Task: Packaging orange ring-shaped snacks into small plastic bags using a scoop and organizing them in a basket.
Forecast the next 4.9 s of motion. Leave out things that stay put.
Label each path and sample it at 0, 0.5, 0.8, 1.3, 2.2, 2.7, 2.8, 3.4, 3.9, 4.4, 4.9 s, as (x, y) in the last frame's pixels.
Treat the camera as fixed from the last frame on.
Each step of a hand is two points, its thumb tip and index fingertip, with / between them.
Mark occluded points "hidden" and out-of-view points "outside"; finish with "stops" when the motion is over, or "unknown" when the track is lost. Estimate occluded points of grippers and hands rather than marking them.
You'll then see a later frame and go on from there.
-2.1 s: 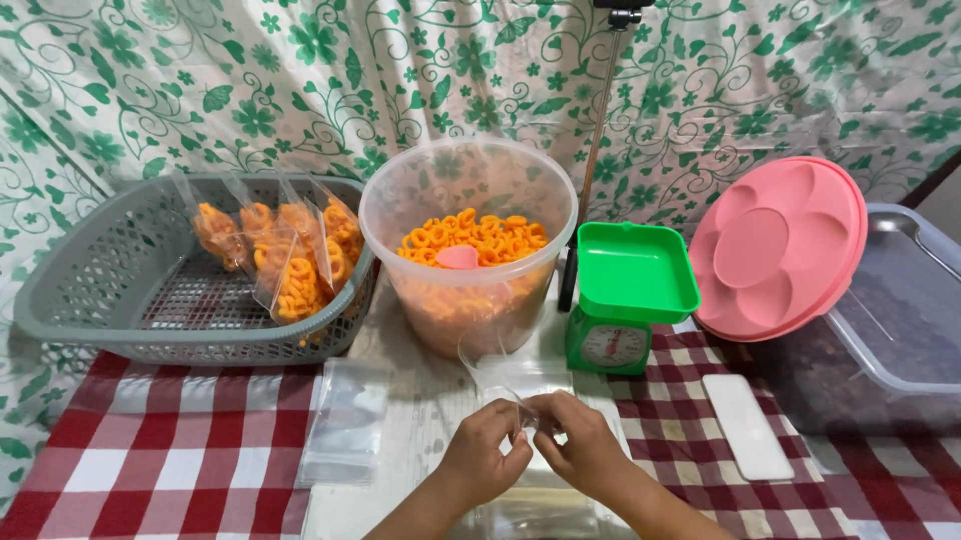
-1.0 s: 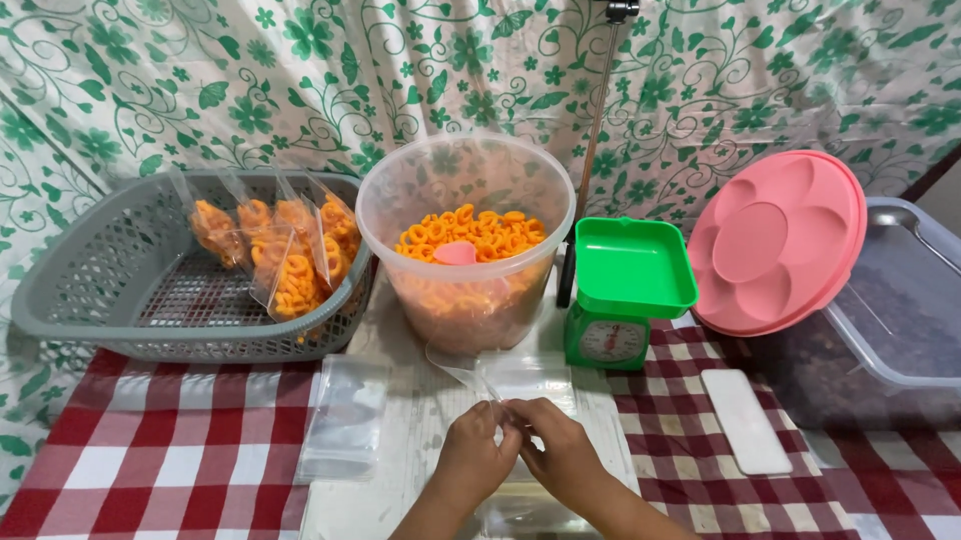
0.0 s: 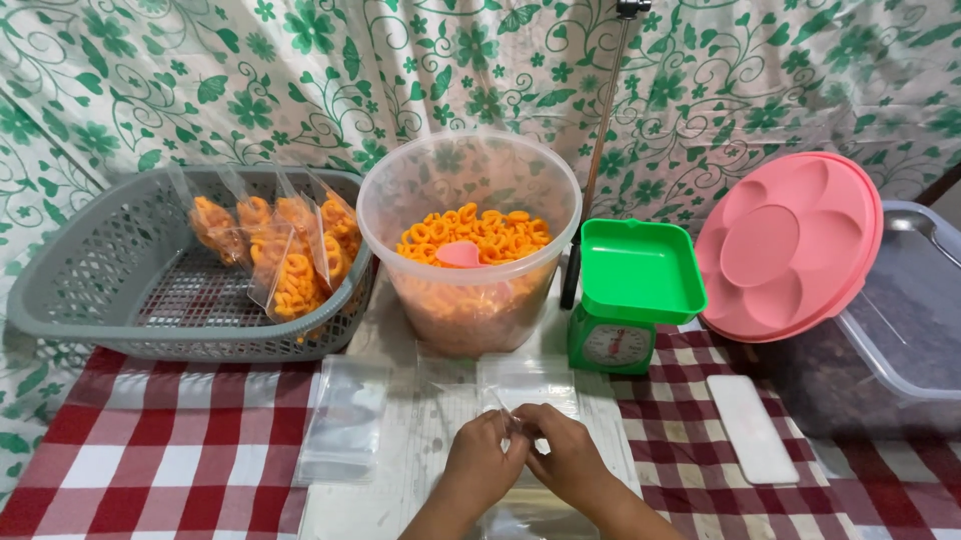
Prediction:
left hand: (516, 435)/(515, 441) (540, 432)/(519, 429) (537, 438)/(516, 424) (530, 424)/(512, 436) (512, 426)/(509, 436) (513, 430)/(514, 432) (515, 431)/(517, 433) (511, 433)/(500, 445) stops
right hand: (516, 437)/(517, 418) (536, 428)/(519, 402) (515, 429)/(513, 404) (524, 421)/(517, 411) (525, 426)/(516, 415) (525, 432)/(516, 422) (524, 431)/(517, 422) (520, 433)/(515, 423) stops

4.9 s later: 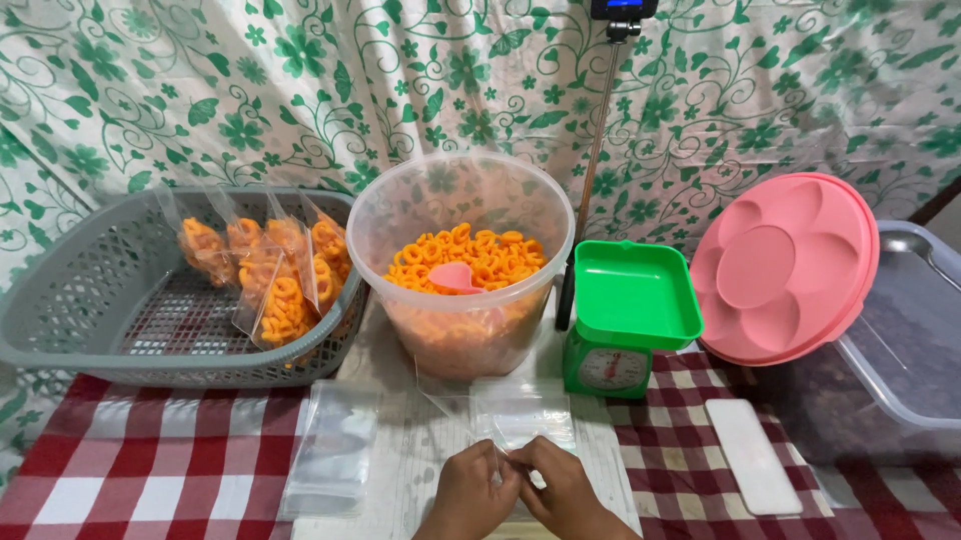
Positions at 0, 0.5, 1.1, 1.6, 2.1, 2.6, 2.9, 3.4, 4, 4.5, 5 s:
empty clear plastic bag: (461, 411) (466, 410) (475, 409) (481, 403) (466, 431) (470, 424) (476, 423) (471, 434) (474, 441) stops
left hand: (502, 467)/(490, 480) (506, 468)/(493, 483) (494, 463)/(491, 464) (502, 460)/(489, 420) (551, 496)/(549, 444) (546, 488)/(551, 416) (544, 500)/(544, 408) (535, 497)/(539, 395) (540, 501)/(567, 413) (544, 506)/(573, 423) (546, 495)/(570, 419)
right hand: (512, 471)/(509, 458) (514, 472)/(516, 468) (542, 444)/(540, 437) (546, 441)/(540, 437) (540, 451)/(546, 467) (542, 451)/(546, 458) (540, 446)/(541, 443) (539, 445)/(549, 437) (550, 453)/(530, 435) (539, 450)/(538, 452) (533, 458)/(538, 451)

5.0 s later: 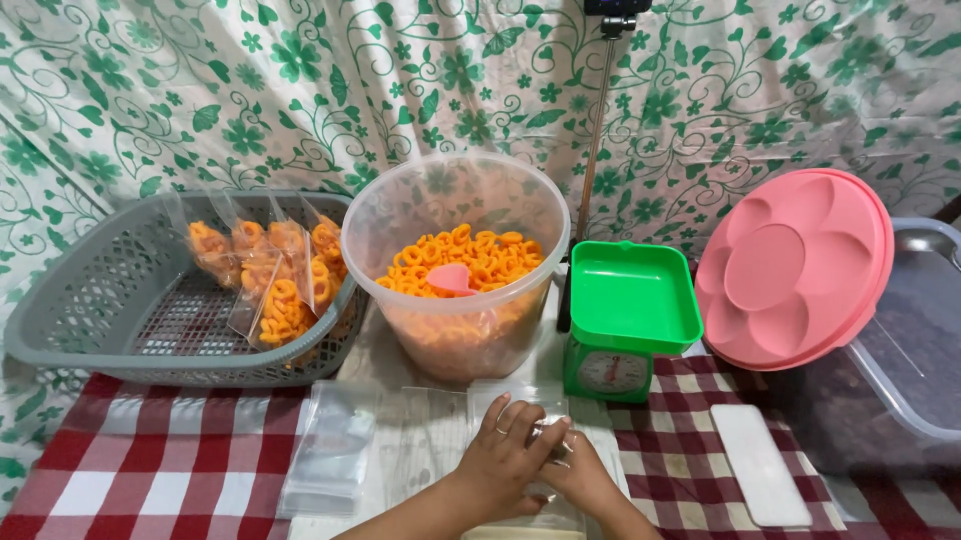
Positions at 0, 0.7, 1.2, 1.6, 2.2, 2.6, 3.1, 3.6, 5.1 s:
empty clear plastic bag: (471, 447) (480, 434) (496, 442) (507, 442) (519, 435) (515, 433) (532, 438) (529, 437) (536, 473)
left hand: (541, 500)/(564, 423) (533, 480)/(556, 418) (545, 506)/(576, 431) (554, 515)/(576, 416) (552, 516)/(583, 418) (555, 513)/(584, 432) (520, 491)/(478, 381) (447, 421)/(460, 407) (424, 448)/(449, 452)
right hand: (530, 461)/(535, 455) (525, 459)/(526, 439) (538, 481)/(530, 467) (534, 480)/(527, 441) (537, 470)/(526, 426) (519, 522)/(504, 472) (524, 455)/(516, 407) (537, 457)/(516, 403) (572, 517)/(533, 441)

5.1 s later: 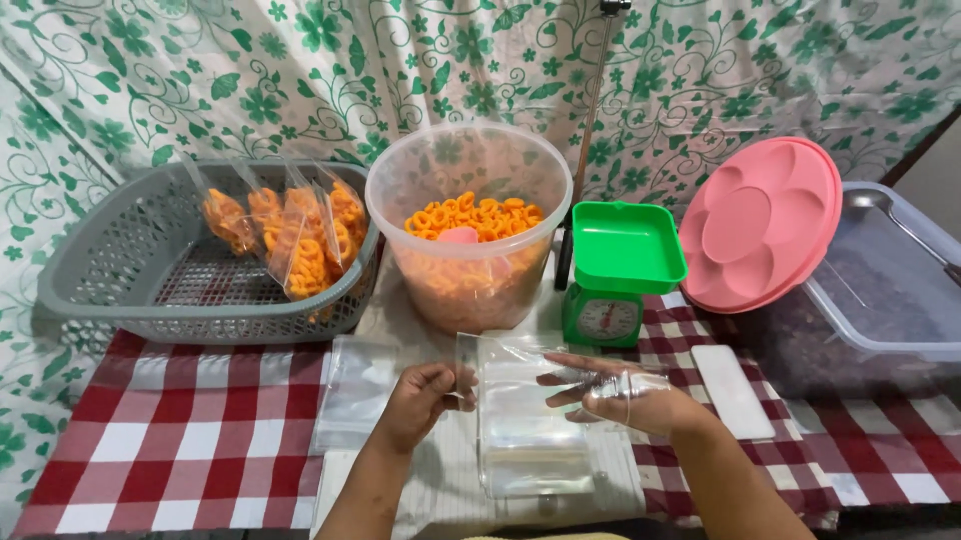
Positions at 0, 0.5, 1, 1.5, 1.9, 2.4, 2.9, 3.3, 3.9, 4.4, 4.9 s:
empty clear plastic bag: (553, 386) (548, 377) (541, 369) (544, 361) (547, 363) (546, 361) (551, 356) (554, 354) (556, 349) stops
left hand: (452, 374)/(471, 380) (453, 383)/(467, 379) (448, 377)/(463, 375) (453, 367)/(464, 368) (461, 371)/(465, 366) (457, 367)/(460, 364) (453, 352)/(452, 350) (456, 344)/(455, 343) (455, 350)/(466, 346) (465, 360)/(465, 359) (462, 356)/(458, 369)
right hand: (589, 403)/(549, 359) (583, 385)/(542, 354) (573, 376)/(536, 350) (578, 368)/(540, 344) (576, 369)/(540, 342) (574, 371)/(540, 341) (573, 371)/(539, 338) (573, 366)/(539, 333) (575, 365)/(544, 333) (569, 369)/(546, 338) (576, 367)/(549, 330)

